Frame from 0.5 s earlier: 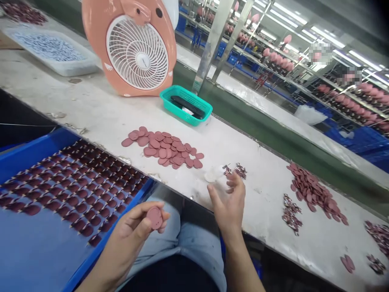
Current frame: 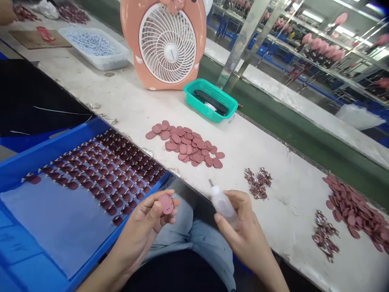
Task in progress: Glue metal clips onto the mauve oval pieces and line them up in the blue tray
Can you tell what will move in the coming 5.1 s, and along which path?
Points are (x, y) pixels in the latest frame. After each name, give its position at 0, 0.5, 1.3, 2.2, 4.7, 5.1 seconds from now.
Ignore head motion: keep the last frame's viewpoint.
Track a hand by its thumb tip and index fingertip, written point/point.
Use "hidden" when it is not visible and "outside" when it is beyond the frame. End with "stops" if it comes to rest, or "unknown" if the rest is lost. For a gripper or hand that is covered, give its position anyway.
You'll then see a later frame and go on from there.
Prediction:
translucent glue bottle: (224, 207) (255, 227) (234, 242) (235, 246) (245, 150) (245, 150)
mauve oval piece: (166, 204) (172, 206) (175, 214) (174, 215) (190, 191) (188, 222)
small metal clip: hidden (245, 116) (245, 116) (245, 116) (325, 149) (256, 230)
left hand: (162, 200)/(170, 193) (169, 203)/(176, 196) (174, 214)/(177, 203) (175, 213)/(178, 202) (188, 187)/(191, 184) (189, 213)/(195, 213)
right hand: (221, 213)/(227, 195) (263, 242)/(243, 214) (236, 258)/(230, 221) (235, 256)/(231, 223) (318, 139)/(304, 149) (224, 223)/(216, 206)

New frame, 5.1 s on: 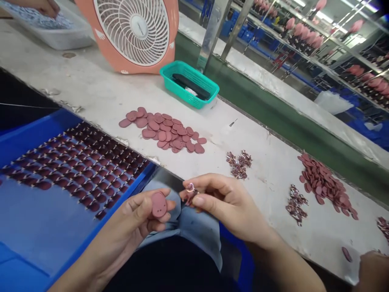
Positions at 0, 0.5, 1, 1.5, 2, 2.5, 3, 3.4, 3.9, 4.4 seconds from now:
mauve oval piece: (159, 204) (159, 209) (160, 210) (159, 210) (159, 222) (157, 214) (151, 210) (149, 210) (144, 210) (148, 191)
small metal clip: (191, 191) (153, 209) (152, 214) (149, 218) (141, 235) (138, 223) (130, 222) (130, 223) (130, 214) (129, 207)
left hand: (157, 195)/(169, 196) (153, 201)/(166, 209) (154, 204)/(162, 217) (155, 204)/(164, 219) (154, 218)/(162, 222) (151, 208)/(154, 229) (145, 205)/(153, 221) (141, 207)/(154, 215) (133, 208)/(144, 209) (121, 197)/(140, 191)
right hand: (192, 200)/(185, 185) (160, 216)/(164, 206) (161, 220)/(164, 214) (156, 226)/(156, 220) (155, 239)/(146, 236) (149, 230)/(142, 226) (137, 229)/(135, 226) (139, 228)/(134, 226) (144, 220)/(138, 206) (141, 210)/(137, 202)

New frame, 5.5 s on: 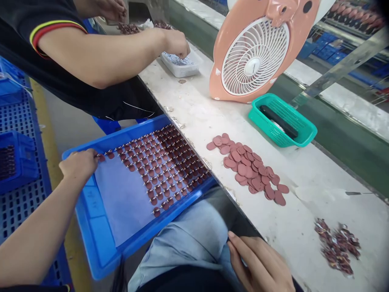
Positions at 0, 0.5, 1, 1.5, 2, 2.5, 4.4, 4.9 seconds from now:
translucent glue bottle: (319, 195) (319, 195) (319, 195) (356, 202) (287, 234) (273, 278) hidden hidden
mauve oval piece: (101, 158) (105, 159) (114, 161) (114, 161) hidden hidden hidden hidden
small metal clip: (97, 156) (103, 155) (115, 155) hidden hidden hidden hidden hidden
mauve oval piece: hidden hidden hidden (214, 164) (251, 246) outside (259, 263) (261, 266)
right hand: (234, 240)/(230, 239) (244, 238)/(241, 237) (320, 226)/(372, 229) (348, 209)/(331, 198) (257, 256)/(263, 234) outside/(251, 264) unknown

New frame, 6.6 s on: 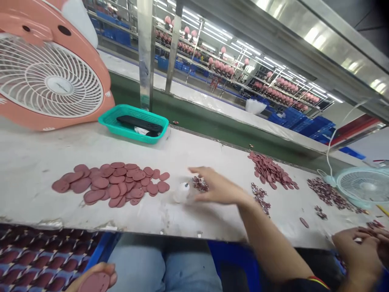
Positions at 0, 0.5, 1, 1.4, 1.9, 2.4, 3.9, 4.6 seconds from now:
small metal clip: (175, 123) (189, 139) (209, 161) outside outside outside hidden hidden
right hand: (191, 195)/(188, 170) (180, 120)/(183, 120) (209, 157)/(207, 155) outside outside outside outside outside

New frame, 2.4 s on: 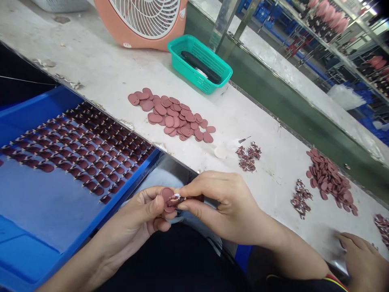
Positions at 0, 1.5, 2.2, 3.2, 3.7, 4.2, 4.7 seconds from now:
mauve oval piece: (168, 200) (164, 204) (162, 213) (126, 192) (109, 169) (40, 176) (28, 175)
small metal clip: (176, 199) (153, 208) (146, 228) (105, 199) (82, 183) (30, 174) (16, 173)
left hand: (167, 197)/(175, 200) (165, 209)/(169, 211) (166, 231)/(172, 204) (128, 192)/(154, 191) (122, 182)/(116, 183) (63, 173)/(67, 174) (48, 166)/(38, 176)
right hand: (181, 203)/(177, 201) (175, 216)/(170, 212) (177, 232)/(171, 225) (150, 200)/(137, 190) (130, 186)/(119, 178) (117, 205)/(109, 198) (167, 192)/(160, 189)

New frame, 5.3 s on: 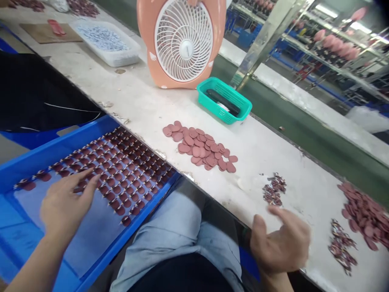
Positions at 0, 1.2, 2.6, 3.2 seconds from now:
translucent glue bottle: (251, 183) (222, 205) (257, 264) (256, 267)
mauve oval piece: hidden (197, 233) (186, 230) (186, 230)
left hand: (104, 174)/(103, 170) (193, 222)/(199, 227) (187, 240)/(191, 219) (188, 242)/(190, 219)
right hand: (252, 212)/(276, 207) (200, 229)/(208, 203) (271, 287)/(249, 239) outside/(240, 237)

